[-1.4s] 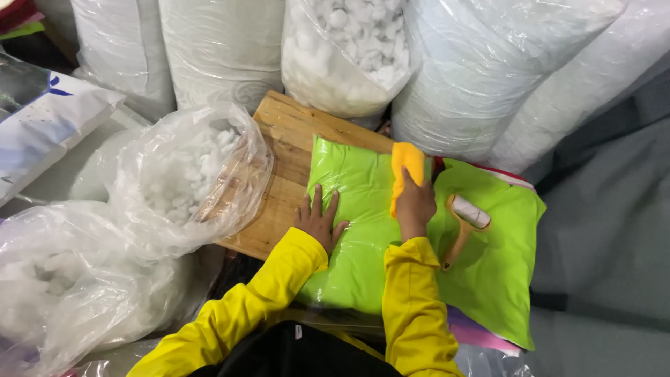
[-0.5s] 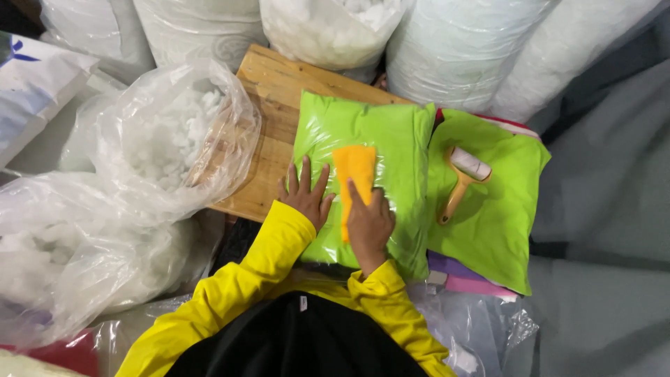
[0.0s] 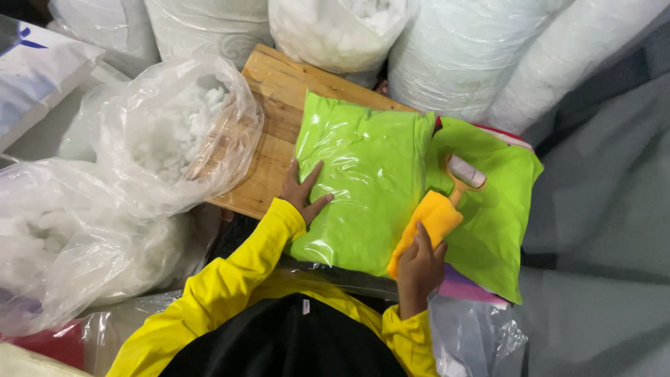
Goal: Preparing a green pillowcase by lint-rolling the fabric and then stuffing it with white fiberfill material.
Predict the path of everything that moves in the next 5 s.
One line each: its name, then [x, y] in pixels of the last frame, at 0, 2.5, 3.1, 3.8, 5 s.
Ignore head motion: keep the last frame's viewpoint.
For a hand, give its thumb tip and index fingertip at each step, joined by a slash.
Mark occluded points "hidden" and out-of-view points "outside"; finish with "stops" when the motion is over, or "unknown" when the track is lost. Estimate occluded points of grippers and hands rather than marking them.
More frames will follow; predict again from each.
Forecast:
green pillow in clear plastic: [359, 185] [142, 325] [134, 330] [125, 335] [125, 335]
folded orange cloth: [426, 230] [445, 210] [443, 216] [468, 243] [470, 252]
lint roller with tan handle: [461, 185] [461, 185] [463, 181] [492, 213] [495, 217]
lime green pillowcase: [482, 207] [482, 207] [481, 207] [480, 203] [331, 208]
left hand: [331, 198]/[318, 164] [168, 360]/[164, 337] [416, 221]/[409, 211] [421, 207]/[418, 210] [268, 230]/[285, 210]
right hand: [415, 238]/[417, 223] [432, 216]/[442, 205] [434, 208]/[473, 205] [461, 231]/[496, 236] [352, 269]/[373, 240]

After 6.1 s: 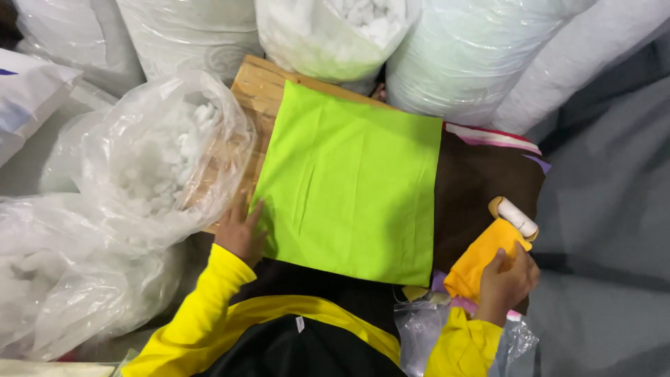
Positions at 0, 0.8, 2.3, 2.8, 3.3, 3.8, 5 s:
folded orange cloth: [485, 261] [461, 235] stops
lint roller with tan handle: [510, 224] [508, 231] [381, 258] [300, 162] [388, 263] [403, 141] [347, 156]
left hand: [265, 232]/[262, 200] [286, 182]/[285, 158] [260, 167]/[268, 157] [256, 168]/[265, 152] [278, 174]/[267, 155] stops
right hand: [505, 250]/[519, 244] [479, 255]/[508, 234] [393, 280]/[389, 259] [308, 181]/[307, 160] [402, 284]/[401, 260] [404, 152]/[407, 138] [352, 173]/[354, 156]

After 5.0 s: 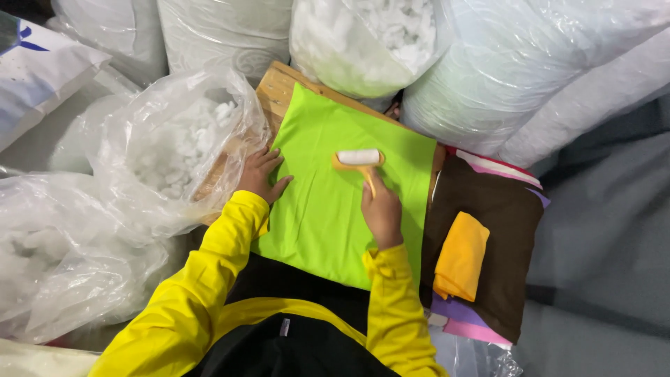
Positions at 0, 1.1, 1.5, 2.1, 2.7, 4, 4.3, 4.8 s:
lint roller with tan handle: [363, 168] [397, 266] [431, 280] [603, 197] [420, 185] [399, 269] [377, 173] [380, 199]
lime green pillowcase: [345, 192] [345, 192] [346, 211] [384, 246] [345, 188] stops
left hand: [292, 179]/[282, 158] [290, 281]/[302, 237] [261, 271]/[272, 256] [275, 125]/[274, 92] [333, 226]/[342, 186] [307, 217]/[302, 184] [303, 213]/[300, 185] [301, 209]/[299, 184]
right hand: [366, 185]/[369, 168] [397, 301]/[410, 288] [442, 317]/[443, 298] [578, 218]/[583, 229] [426, 211]/[447, 188] [405, 285]/[405, 267] [380, 182]/[381, 171] [382, 216]/[384, 200]

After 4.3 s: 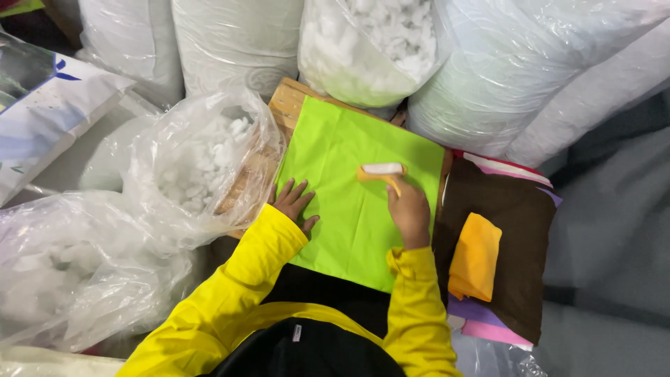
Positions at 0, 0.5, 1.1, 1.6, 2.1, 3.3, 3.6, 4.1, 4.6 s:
lint roller with tan handle: [387, 178] [391, 202] [365, 225] [326, 131] [399, 281] [429, 276] [422, 230] [405, 151] [411, 265]
left hand: [317, 221]/[313, 194] [315, 216]/[312, 193] [319, 254]/[313, 225] [310, 247]/[308, 217] [312, 244]/[309, 214] [311, 245]/[309, 215] [312, 246]/[310, 217] [310, 246]/[307, 215] [321, 233]/[323, 207]
right hand: [390, 187]/[391, 176] [394, 220]/[396, 204] [371, 241]/[371, 225] [329, 146]/[330, 130] [411, 302]/[403, 281] [435, 296]/[433, 279] [427, 247]/[425, 231] [405, 161]/[406, 150] [420, 283]/[413, 263]

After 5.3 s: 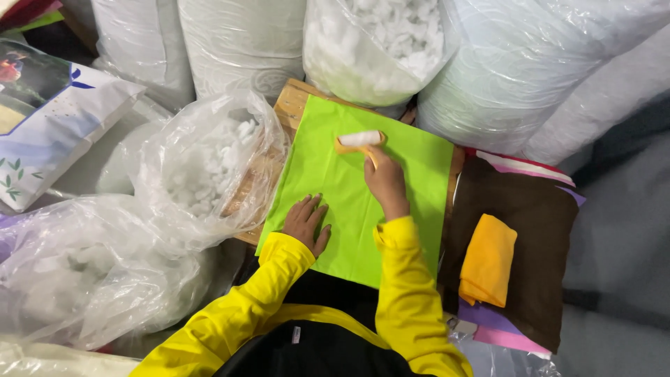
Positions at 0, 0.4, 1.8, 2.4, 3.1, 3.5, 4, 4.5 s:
lint roller with tan handle: [365, 148] [413, 282] [468, 232] [521, 203] [518, 222] stops
lime green pillowcase: [359, 194] [359, 194] [359, 194] [372, 198] [354, 241] [351, 264] [365, 295] [360, 276]
left hand: [329, 228]/[326, 206] [329, 228]/[326, 207] [322, 178]/[326, 168] [363, 129]/[367, 112] [330, 263]/[335, 255] [317, 264]/[322, 257] [304, 316]/[307, 278] [298, 248]/[316, 243]
right hand: [370, 160]/[367, 149] [420, 300]/[415, 281] [477, 260]/[486, 243] [501, 224]/[529, 213] [376, 280]/[377, 272] [359, 317]/[367, 306] [426, 307]/[432, 284] [432, 299]/[420, 291]

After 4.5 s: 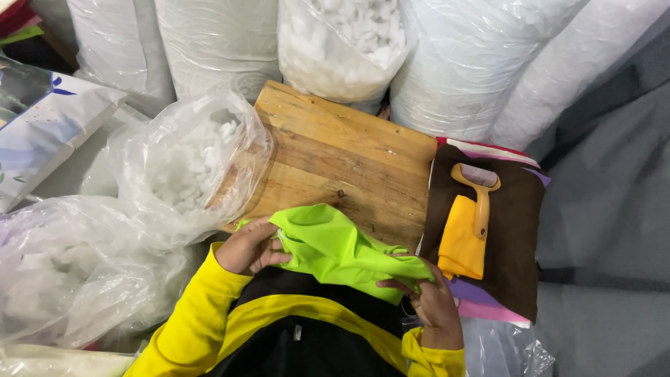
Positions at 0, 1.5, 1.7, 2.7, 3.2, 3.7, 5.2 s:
lime green pillowcase: [340, 251] [353, 228] [359, 247] [346, 225] [372, 246] [341, 231] [344, 218]
left hand: [279, 226]/[296, 222] [270, 180]/[305, 171] [255, 178]/[291, 162] [273, 186]/[280, 196] [317, 238]/[317, 212] [294, 199]/[303, 190] [277, 188]/[270, 171]
right hand: [409, 268]/[397, 261] [458, 243]/[443, 240] [461, 244]/[450, 223] [398, 243]/[410, 224] [448, 234]/[444, 225] [395, 249]/[392, 244] [428, 242]/[431, 231]

